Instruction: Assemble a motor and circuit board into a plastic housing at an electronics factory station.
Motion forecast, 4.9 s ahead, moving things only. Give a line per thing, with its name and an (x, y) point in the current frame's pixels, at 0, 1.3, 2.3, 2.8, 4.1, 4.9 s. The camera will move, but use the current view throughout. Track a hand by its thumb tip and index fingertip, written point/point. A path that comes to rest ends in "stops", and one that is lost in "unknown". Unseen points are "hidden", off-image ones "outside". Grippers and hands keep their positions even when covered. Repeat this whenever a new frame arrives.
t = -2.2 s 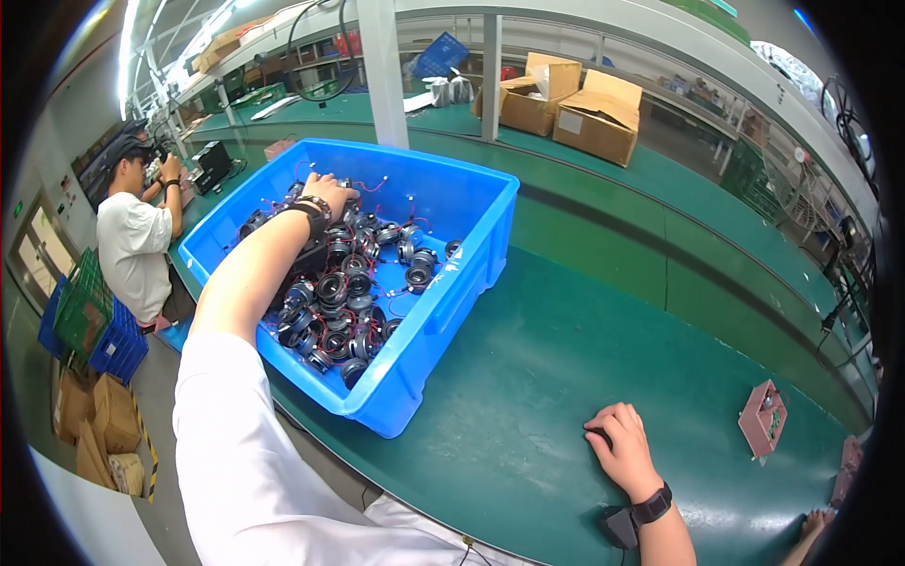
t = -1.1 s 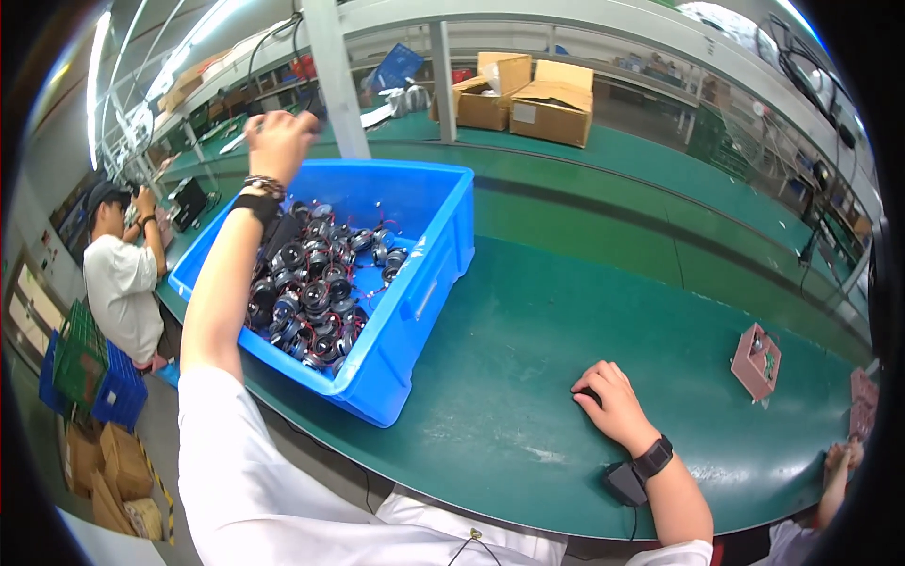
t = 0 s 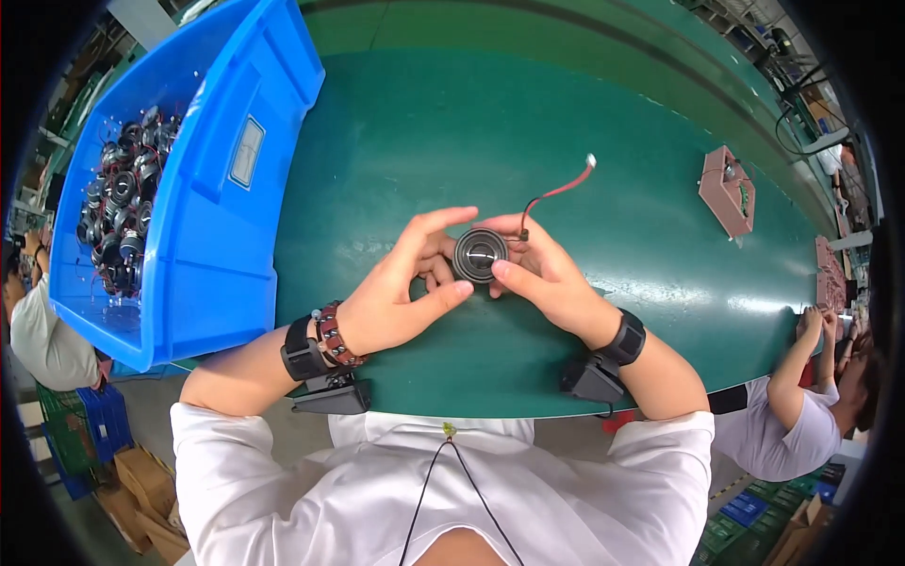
round black speaker with red wire: (481, 256) (468, 293) (467, 295) (467, 294) (471, 288) (472, 281)
left hand: (464, 289)/(465, 227) (454, 308)/(452, 264) (456, 310)/(449, 266) (455, 309)/(449, 266) (449, 275)/(450, 260) (450, 273)/(453, 246)
right hand: (486, 275)/(471, 230) (478, 328)/(469, 263) (476, 334)/(467, 264) (476, 331)/(466, 262) (479, 331)/(470, 257) (478, 318)/(474, 247)

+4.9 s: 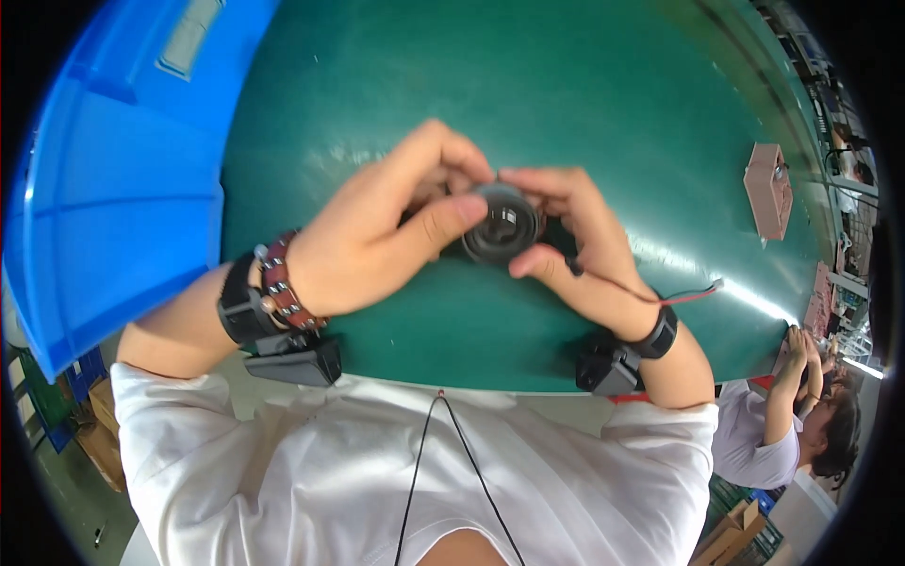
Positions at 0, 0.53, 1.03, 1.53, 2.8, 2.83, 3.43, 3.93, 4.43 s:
round black speaker with red wire: (499, 224) (498, 246) (525, 297) (523, 190) (510, 301) (514, 297) (728, 160) (522, 248) (519, 223)
pink plastic housing with circuit board: hidden hidden hidden hidden hidden hidden (483, 190) (485, 207) (503, 280)
left hand: (477, 212)/(480, 172) (479, 301)/(503, 202) (504, 318)/(528, 254) (499, 199)/(529, 167) (498, 365)/(504, 245) (501, 358)/(505, 239) (527, 333)/(521, 285) (372, 221)/(402, 193) (473, 197)/(504, 149)
right hand: (498, 273)/(503, 177) (514, 280)/(517, 209) (514, 32)/(515, 28) outside (501, 404)/(554, 221) (513, 413)/(556, 205) (644, 235)/(740, 113) (513, 300)/(528, 191) (527, 254)/(539, 177)

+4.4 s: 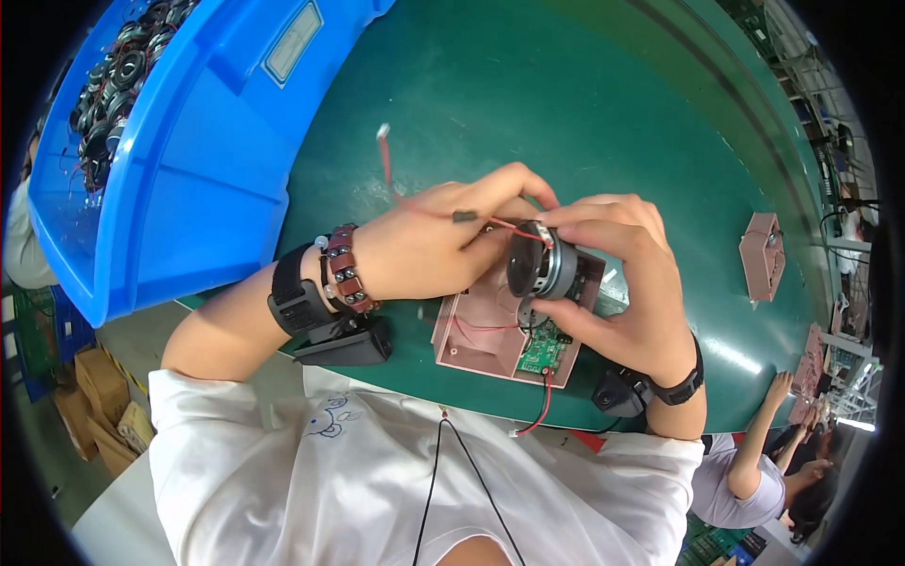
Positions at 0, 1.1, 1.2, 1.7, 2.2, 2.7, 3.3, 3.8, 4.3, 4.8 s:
round black speaker with red wire: (542, 265) (487, 283) (485, 273) (494, 291) (501, 281) (489, 280) (493, 282) (494, 281) (488, 265) (489, 266)
pink plastic housing with circuit board: (516, 314) (498, 294) (498, 294) (498, 294) (498, 294) (497, 302) (515, 300) stops
left hand: (504, 239)/(534, 202) (442, 361)/(414, 283) (447, 357)/(413, 273) (464, 337)/(443, 208) (476, 339)/(476, 180) (456, 371)/(473, 221) (462, 368)/(473, 283) (414, 308)/(469, 275) (418, 282)/(473, 261) (563, 237)/(569, 218)
right hand: (543, 292)/(564, 229) (505, 317)/(515, 261) (503, 307)/(515, 251) (505, 326)/(525, 271) (507, 324)/(528, 268) (508, 315)/(516, 261) (505, 326)/(513, 268) (515, 315)/(518, 269) (594, 251)/(586, 233) (588, 231)/(576, 231)

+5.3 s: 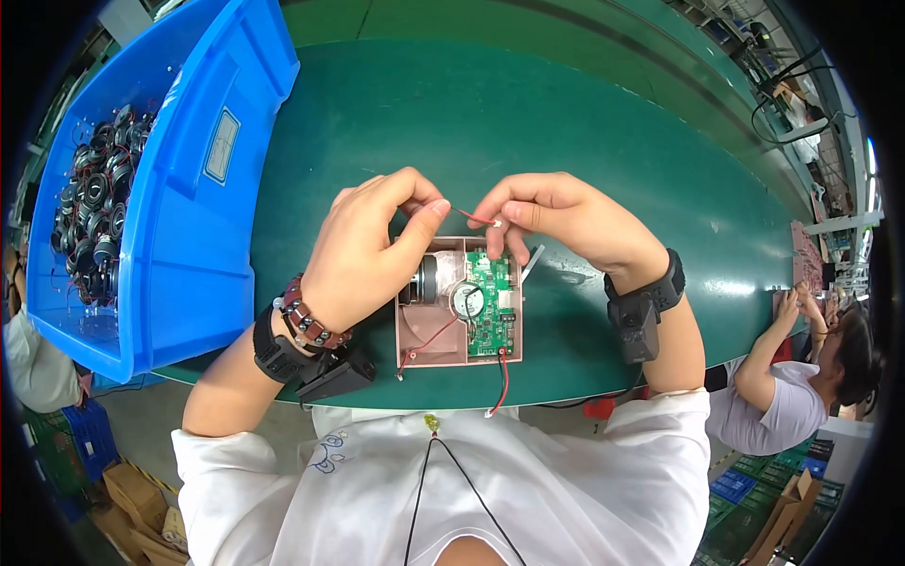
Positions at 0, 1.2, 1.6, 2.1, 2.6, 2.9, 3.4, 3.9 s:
round black speaker with red wire: (421, 280) (421, 280) (421, 280) (421, 280) (421, 280) (421, 280) (421, 280) (480, 226)
pink plastic housing with circuit board: (460, 300) (460, 303) (460, 303) (457, 306) (459, 304) (458, 305) (461, 305) (501, 237)
left hand: (445, 210)/(433, 215) (401, 264)/(397, 228) (401, 267)/(398, 235) (428, 300)/(444, 232) (429, 306)/(445, 234) (433, 318)/(430, 228) (424, 296)/(407, 217) (370, 424)/(356, 429)
right hand: (498, 219)/(481, 227) (481, 272)/(488, 267) (488, 269)/(494, 265) (492, 274)/(504, 270) (490, 272)/(504, 263) (485, 269)/(496, 259) (489, 252)/(480, 214) (521, 295)/(525, 289)

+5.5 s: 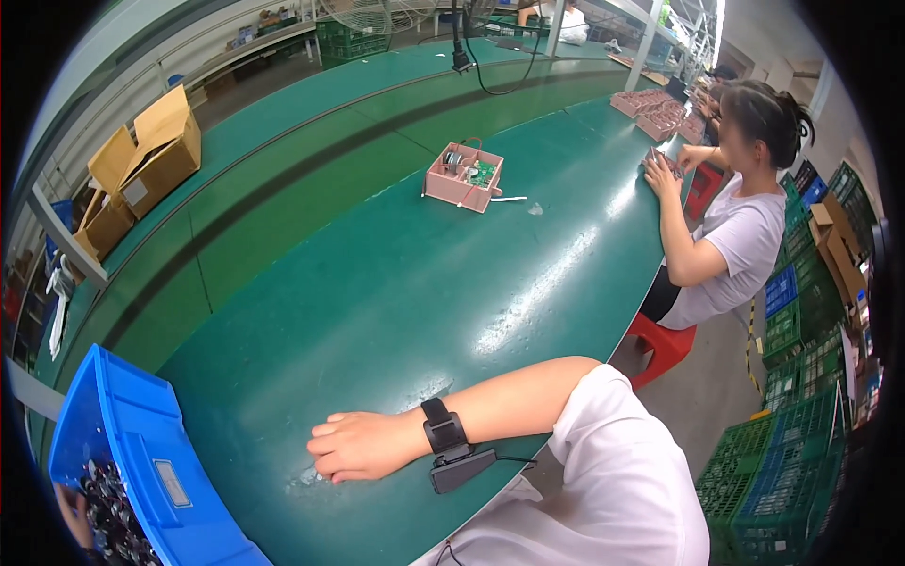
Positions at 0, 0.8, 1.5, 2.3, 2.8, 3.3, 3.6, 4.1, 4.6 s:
pink plastic housing with circuit board: (464, 177) (471, 171) (542, 162) (529, 168) stops
round black speaker with red wire: hidden hidden (371, 519) (364, 452) (383, 449) (385, 426) (369, 427) (391, 442) (391, 435)
right hand: (337, 483)/(336, 474) (446, 185)/(439, 170) (518, 166)/(514, 157) (384, 472)/(342, 434) (388, 480)/(349, 438) (384, 451)/(356, 409) (377, 437)/(359, 405) (396, 453)/(374, 428) (401, 436)/(378, 424)

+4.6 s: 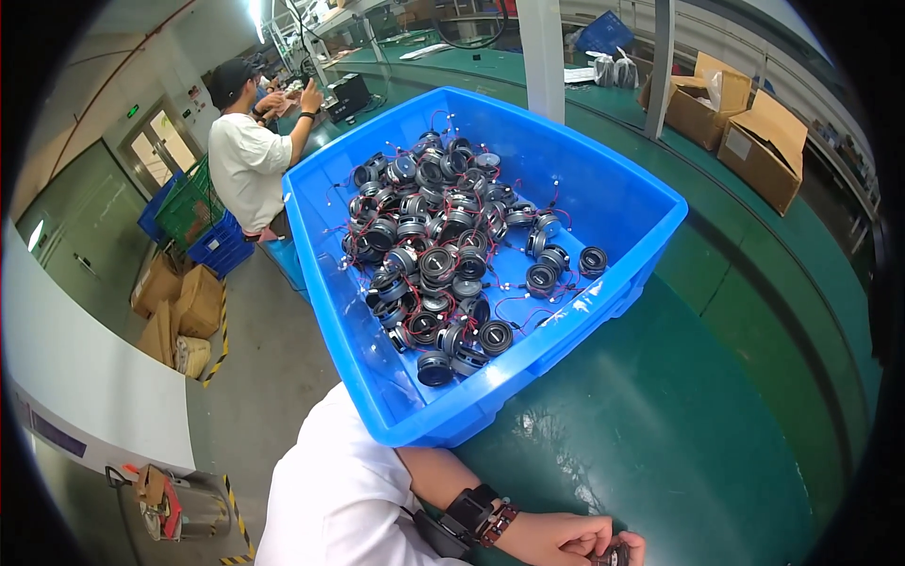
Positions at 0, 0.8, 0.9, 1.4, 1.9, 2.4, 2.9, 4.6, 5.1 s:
round black speaker with red wire: (612, 556) (615, 559) (617, 559) (607, 560) (611, 563) outside (597, 554) (558, 526) (561, 531)
left hand: outside/(592, 556) outside/(612, 554) outside/(615, 556) (596, 552)/(625, 549) (586, 562)/(613, 544) outside/(608, 553) (560, 564)/(609, 538) (554, 503)/(571, 494) (550, 520)/(565, 509)
right hand: outside/(617, 534) outside/(614, 536) outside/(616, 535) outside/(615, 533) (649, 556)/(594, 540) (648, 549)/(564, 553) outside/(578, 530) (594, 534)/(547, 532) (575, 531)/(538, 539)

